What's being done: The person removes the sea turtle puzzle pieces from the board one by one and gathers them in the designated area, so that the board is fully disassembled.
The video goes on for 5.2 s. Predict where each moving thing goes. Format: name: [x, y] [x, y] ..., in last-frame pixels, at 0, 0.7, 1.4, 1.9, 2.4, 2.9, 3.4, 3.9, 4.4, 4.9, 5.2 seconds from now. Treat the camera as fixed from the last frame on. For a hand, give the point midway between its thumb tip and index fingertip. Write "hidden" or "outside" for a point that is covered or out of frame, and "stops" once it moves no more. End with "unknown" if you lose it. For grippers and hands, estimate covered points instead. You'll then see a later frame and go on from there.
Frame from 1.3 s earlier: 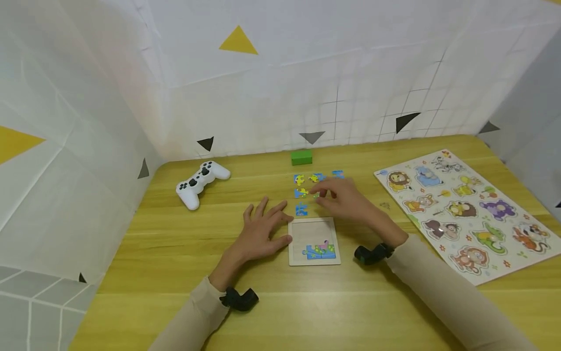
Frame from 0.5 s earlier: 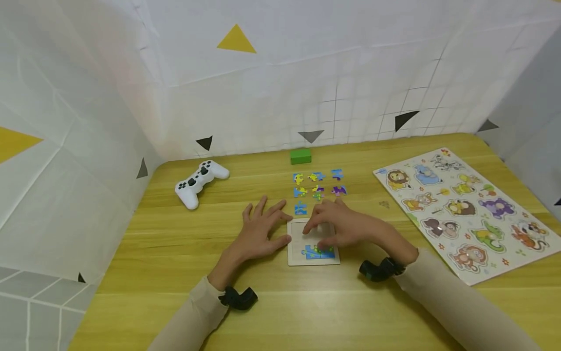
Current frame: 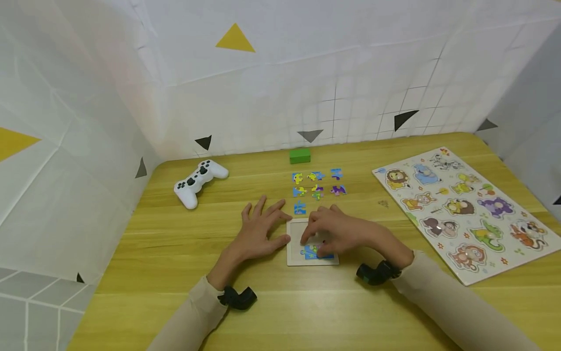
blue and green puzzle piece: [309, 253] [309, 253] [309, 253] [311, 254] [311, 254] [309, 252] [307, 252] [310, 236] [317, 214] [317, 210] [317, 209]
right hand: [316, 251] [317, 250] [317, 250] [317, 250] [317, 249] [315, 252] [312, 251] [314, 234] [323, 213] [325, 207] [325, 207]

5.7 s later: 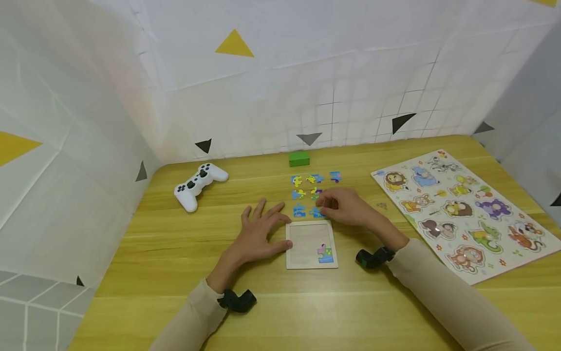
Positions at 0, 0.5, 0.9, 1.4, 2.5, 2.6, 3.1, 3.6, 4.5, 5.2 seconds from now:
right hand: [325, 209] [326, 211] [326, 210] [326, 212] [328, 259] [328, 259] [329, 260] [330, 260] [328, 261] [332, 248]

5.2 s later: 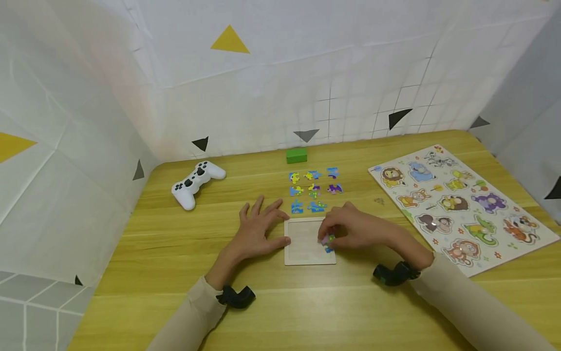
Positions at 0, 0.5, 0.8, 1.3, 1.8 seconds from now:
pink, green and blue corner puzzle piece: [328, 243] [338, 220] [339, 208] stops
right hand: [330, 244] [339, 220] [341, 208] stops

